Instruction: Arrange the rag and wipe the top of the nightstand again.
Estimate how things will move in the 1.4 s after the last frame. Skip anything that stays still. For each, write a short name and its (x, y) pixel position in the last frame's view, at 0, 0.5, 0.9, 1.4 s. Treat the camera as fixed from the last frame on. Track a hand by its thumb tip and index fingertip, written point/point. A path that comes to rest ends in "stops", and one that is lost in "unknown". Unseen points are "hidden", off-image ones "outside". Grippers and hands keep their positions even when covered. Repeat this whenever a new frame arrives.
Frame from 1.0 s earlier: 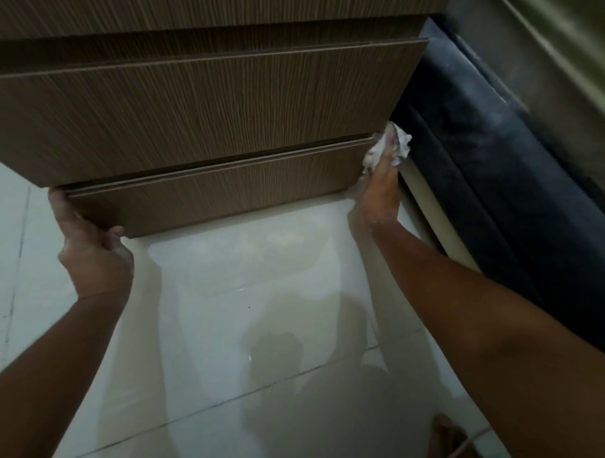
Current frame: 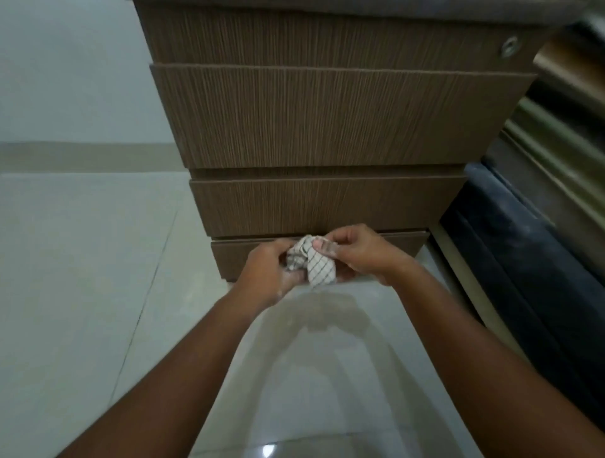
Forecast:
white checkered rag: (312, 259) (330, 237) (443, 49) (482, 3)
left hand: (309, 275)/(306, 247) (320, 240)/(315, 224) (416, 67)/(411, 47) outside
right hand: (317, 244)/(314, 251) (335, 223)/(336, 211) (462, 23)/(450, 29) outside

